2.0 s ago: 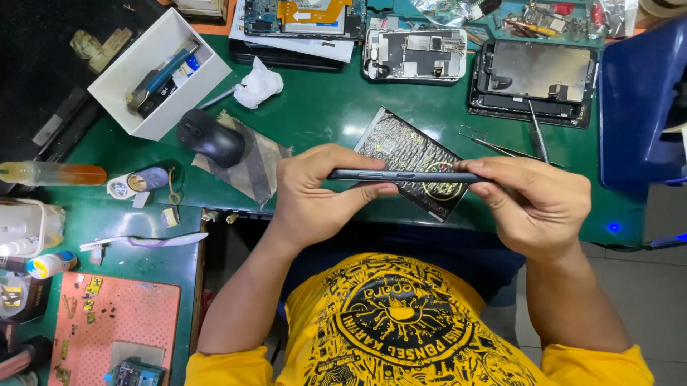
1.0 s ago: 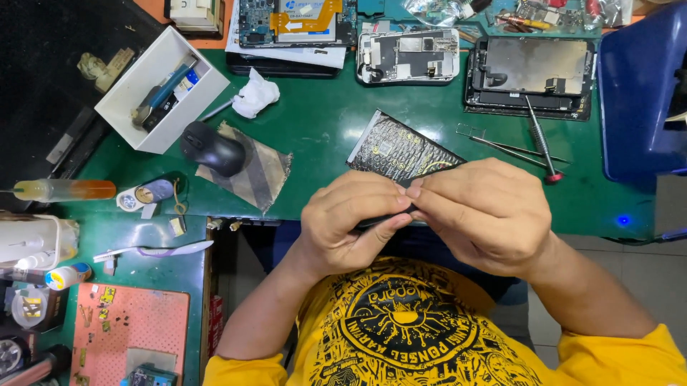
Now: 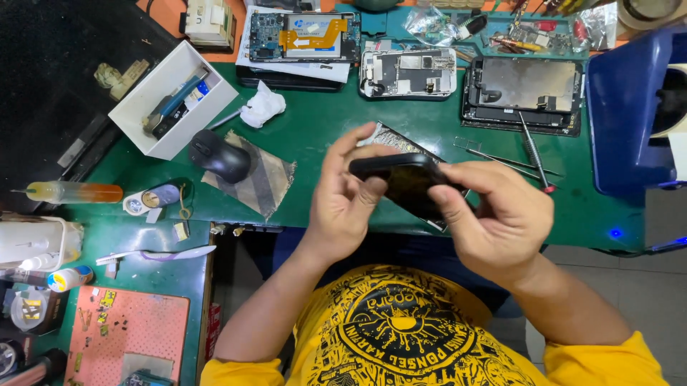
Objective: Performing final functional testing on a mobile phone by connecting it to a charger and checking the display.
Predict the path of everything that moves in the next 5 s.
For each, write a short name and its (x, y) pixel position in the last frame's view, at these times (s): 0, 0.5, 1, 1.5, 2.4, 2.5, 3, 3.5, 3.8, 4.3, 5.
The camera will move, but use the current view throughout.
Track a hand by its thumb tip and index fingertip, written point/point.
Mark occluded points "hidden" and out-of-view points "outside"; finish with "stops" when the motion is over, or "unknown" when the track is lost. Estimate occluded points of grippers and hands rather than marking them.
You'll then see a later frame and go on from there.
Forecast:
black smartphone: (406, 182) (394, 272) (390, 258) (398, 240) (420, 232) (428, 229) (430, 226) (412, 234) (435, 203) (430, 186) (408, 204)
left hand: (379, 183)/(369, 128) (416, 212)/(441, 204) (429, 210)/(473, 248) (386, 224)/(432, 204) (427, 251)/(432, 199) (431, 244)/(429, 212) (424, 239)/(430, 218) (385, 211)/(405, 221) (404, 231)/(410, 199) (420, 229)/(420, 213) (401, 222)/(395, 200)
right hand: (438, 187)/(445, 171) (437, 246)/(424, 230) (429, 193)/(408, 187) (464, 208)/(446, 197) (465, 216)/(453, 199) (462, 224)/(453, 211) (470, 216)/(453, 204) (468, 190)/(456, 184) (482, 219)/(472, 203) (469, 220)/(466, 207) (438, 211)/(429, 203)

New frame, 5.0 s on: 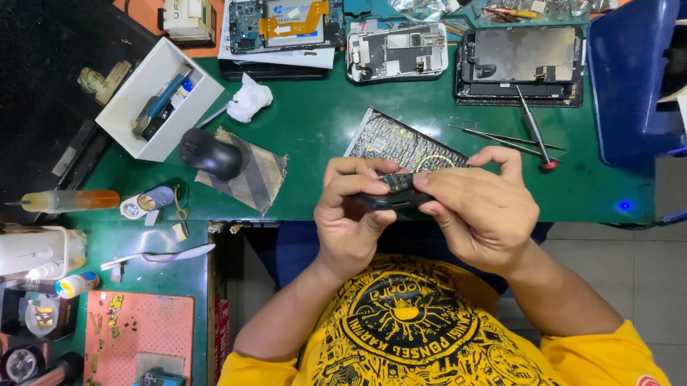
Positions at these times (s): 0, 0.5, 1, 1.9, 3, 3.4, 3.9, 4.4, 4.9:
black smartphone: (395, 194) (389, 186) (396, 174) (359, 165) (369, 173) (389, 181) (368, 185) (396, 189) (396, 213)
small SIM card tray: (462, 123) (462, 123) (462, 123) (462, 123) (462, 123) (462, 123) (459, 139) (456, 159) (452, 185)
left hand: (387, 213)/(381, 191) (329, 208)/(337, 191) (305, 170)/(331, 162) (336, 162)/(333, 128) (356, 177)/(350, 139) (380, 188)/(374, 155) (354, 176)/(363, 150) (377, 203)/(388, 183) (383, 225)/(395, 199)
right hand: (427, 199)/(418, 191) (423, 208)/(427, 176) (470, 177)/(460, 162) (443, 210)/(426, 195) (410, 211)/(401, 178) (446, 205)/(443, 167) (461, 127)/(464, 119) (468, 130)/(480, 130) (452, 190)/(478, 151)

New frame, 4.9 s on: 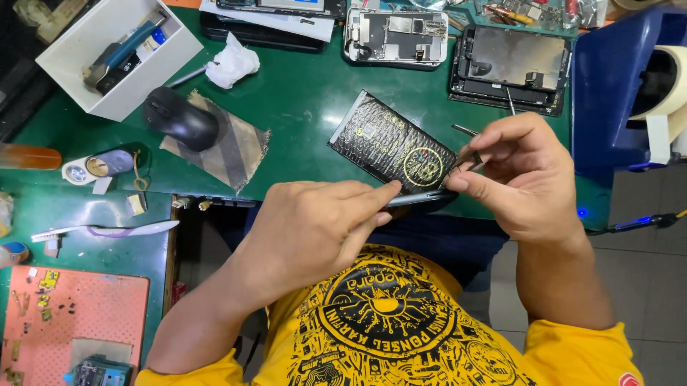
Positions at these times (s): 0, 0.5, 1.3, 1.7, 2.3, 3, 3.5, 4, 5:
black smartphone: (399, 202) (399, 210) (403, 207) (398, 207) (387, 137) (368, 158) (410, 134) (393, 144) (396, 158)
black padded sleeve with gold print: (393, 145) (393, 145) (393, 145) (393, 145) (393, 145) (393, 145) (393, 145) (393, 145) (396, 160)
small SIM card tray: (452, 178) (446, 190) hidden hidden hidden hidden hidden hidden hidden
multi-plug charging cable with blue-lit USB meter: (633, 224) (633, 224) (633, 224) (633, 224) (633, 224) (631, 190) (630, 170) (621, 169) (593, 164)
left hand: (384, 213)/(399, 187) (382, 221)/(399, 192) (385, 213)/(400, 187) (387, 202)/(397, 182) (380, 153)/(361, 104) (336, 128)/(361, 109) (393, 125)/(378, 80) (377, 175)/(375, 103) (385, 194)/(390, 125)
right hand: (452, 183)/(483, 146) (451, 182)/(452, 151) (430, 225)/(435, 177) (427, 229)/(428, 174) (538, 250)/(549, 236) (575, 218)/(622, 201) (612, 174)/(641, 165) unknown

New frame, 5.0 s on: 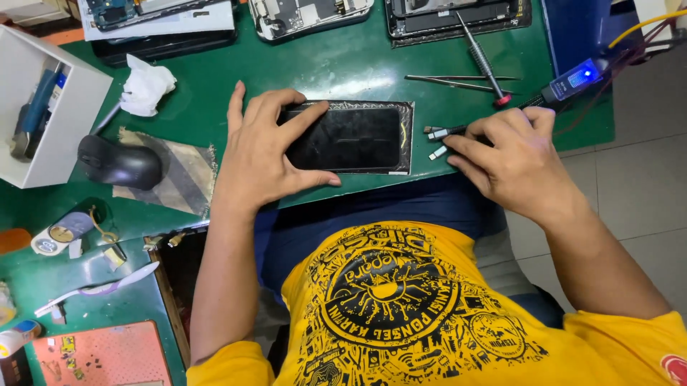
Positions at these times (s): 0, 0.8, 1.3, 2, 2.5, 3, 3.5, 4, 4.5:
black smartphone: (342, 139) (344, 140) (353, 139) (352, 140) (340, 153) (339, 148) (341, 135) (348, 138) (348, 133)
multi-plug charging cable with blue-lit USB meter: (573, 81) (582, 87) (584, 77) (560, 89) (547, 101) (539, 103) (554, 89) (560, 75) (564, 77)
left hand: (342, 184)/(324, 104) (346, 180)/(316, 103) (350, 181)/(325, 100) (345, 182)/(325, 110) (339, 180)/(309, 123) (340, 177)/(302, 114) (338, 177)/(302, 88) (341, 184)/(311, 94) (337, 173)/(300, 88)
right hand: (448, 152)/(448, 143) (440, 137)/(448, 124) (438, 141)/(440, 131) (422, 147)/(416, 141) (415, 152)/(410, 145) (416, 144)/(416, 131) (440, 113)/(427, 110) (429, 123)/(414, 102) (451, 122)/(440, 117)

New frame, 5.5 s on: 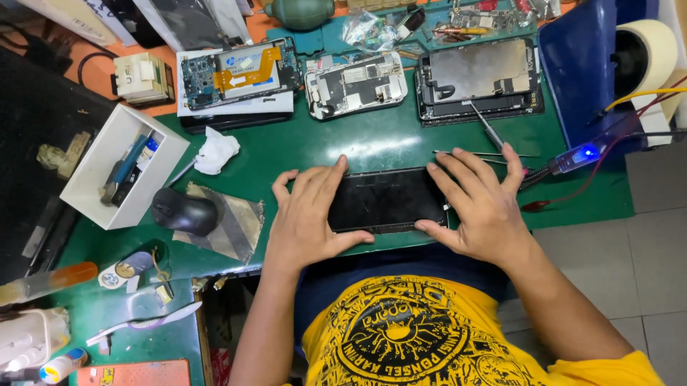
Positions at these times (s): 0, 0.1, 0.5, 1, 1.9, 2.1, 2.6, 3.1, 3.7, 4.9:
right hand: (414, 221)/(430, 170) (409, 225)/(424, 167) (407, 224)/(421, 171) (407, 224)/(421, 173) (404, 223)/(425, 174) (404, 224)/(427, 175) (405, 224)/(419, 172) (406, 223)/(428, 174) (398, 239)/(408, 177) (407, 224)/(433, 174)

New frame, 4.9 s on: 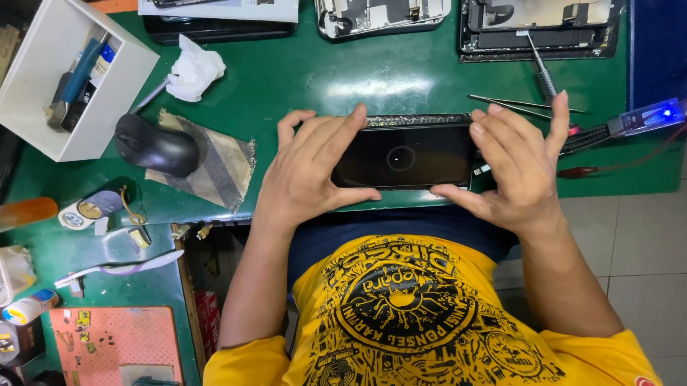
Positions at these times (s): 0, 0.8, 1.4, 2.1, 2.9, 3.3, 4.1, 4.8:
left hand: (386, 195)/(360, 113) (388, 194)/(390, 126) stops

